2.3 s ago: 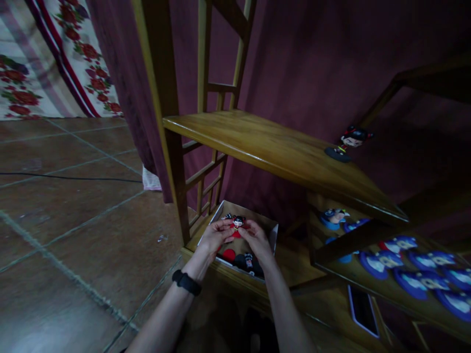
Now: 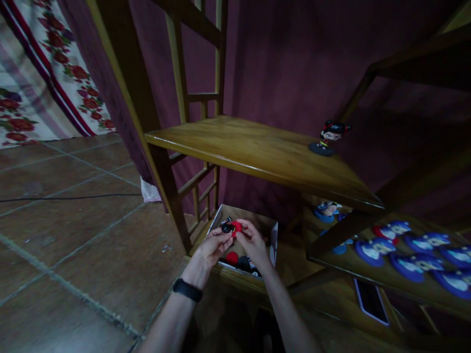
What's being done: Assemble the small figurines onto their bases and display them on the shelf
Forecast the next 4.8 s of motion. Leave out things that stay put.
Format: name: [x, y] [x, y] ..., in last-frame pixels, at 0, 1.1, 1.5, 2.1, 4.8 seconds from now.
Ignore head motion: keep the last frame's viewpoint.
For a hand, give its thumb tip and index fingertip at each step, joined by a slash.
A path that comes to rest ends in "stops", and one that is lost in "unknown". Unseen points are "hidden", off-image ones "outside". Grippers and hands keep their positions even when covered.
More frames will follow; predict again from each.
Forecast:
black-haired figurine with red hair ties: [227, 227] [234, 230] [236, 231] [240, 225] [208, 87]
round red base: [236, 227] [241, 224] [242, 227] [239, 233] [213, 112]
left hand: [232, 236]/[230, 228] [231, 230]/[234, 220] [233, 230]/[236, 225] [241, 236]/[239, 225] [224, 119]/[208, 99]
right hand: [238, 234]/[237, 222] [244, 230]/[241, 219] [244, 232]/[242, 223] [247, 230]/[246, 226] unknown

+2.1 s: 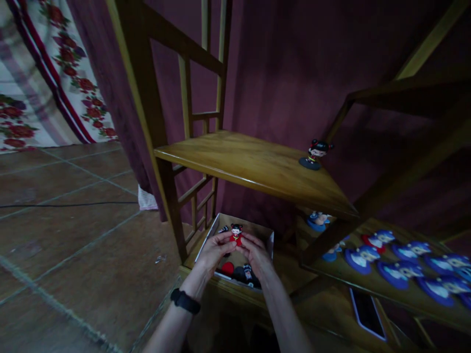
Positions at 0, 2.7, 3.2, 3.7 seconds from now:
black-haired figurine with red hair ties: [236, 233] [212, 112] [217, 140] [226, 194]
round red base: [235, 241] [215, 131] [223, 159] [237, 211]
left hand: [237, 244]/[236, 234] [224, 137]/[211, 121] unknown

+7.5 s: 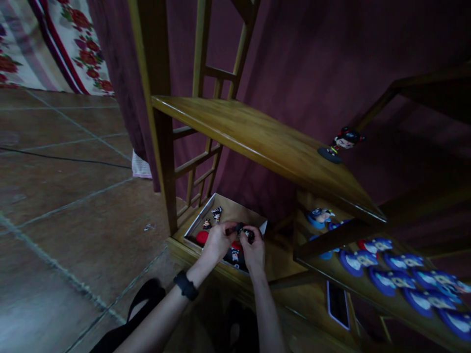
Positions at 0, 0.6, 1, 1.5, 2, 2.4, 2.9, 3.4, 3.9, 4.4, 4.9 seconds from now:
black-haired figurine with red hair ties: [247, 234] [246, 238] [245, 237] [242, 235] [242, 231] [240, 231] [239, 229] [239, 230] [238, 229] [238, 231] [245, 231]
round black base: [238, 228] [236, 233] [233, 233] [234, 236] [240, 241] [238, 241] [237, 240] [238, 241] [237, 240] [237, 239] [247, 224]

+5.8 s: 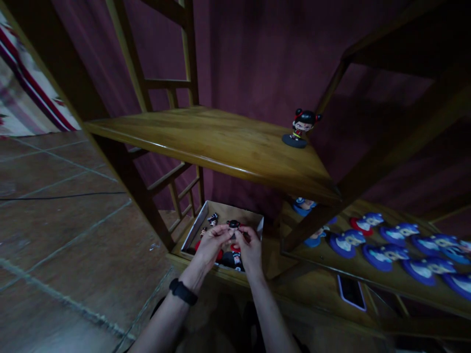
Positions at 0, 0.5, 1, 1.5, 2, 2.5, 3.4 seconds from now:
black-haired figurine with red hair ties: [233, 227] [232, 231] [230, 233] [231, 231] [229, 231] [234, 229] [222, 229]
left hand: [233, 234]/[232, 228] [233, 237]/[232, 233] [231, 238]/[230, 234] [229, 236]/[228, 233] [226, 236]/[223, 230] [231, 243]/[229, 227] [223, 245]/[224, 230]

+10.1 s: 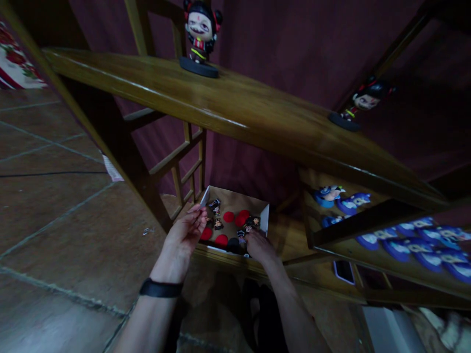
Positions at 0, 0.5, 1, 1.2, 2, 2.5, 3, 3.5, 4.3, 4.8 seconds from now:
black-haired figurine with hair buns: [253, 223] [251, 223] [245, 225] [239, 226] [242, 219] [249, 218] [263, 215] [264, 215] [248, 219] [244, 219]
round black base: [233, 244] [233, 244] [233, 244] [233, 244] [233, 244] [233, 244] [233, 244] [234, 236] [235, 220] [231, 220]
left hand: [201, 214]/[200, 206] [199, 215]/[198, 207] [214, 221]/[214, 214] [228, 225]/[227, 220] [235, 225]/[234, 217] [232, 222]/[229, 216] [235, 237]/[237, 235] [239, 239]/[244, 240] [237, 225]/[233, 217] [235, 227]/[231, 217]
right hand: [249, 240]/[242, 239] [250, 230]/[248, 227] [243, 228]/[245, 222] [239, 231]/[240, 222] [243, 222]/[241, 217] [245, 221]/[247, 213] [258, 216]/[260, 209] [258, 217]/[260, 210] [244, 222]/[246, 215] [241, 223]/[242, 216]

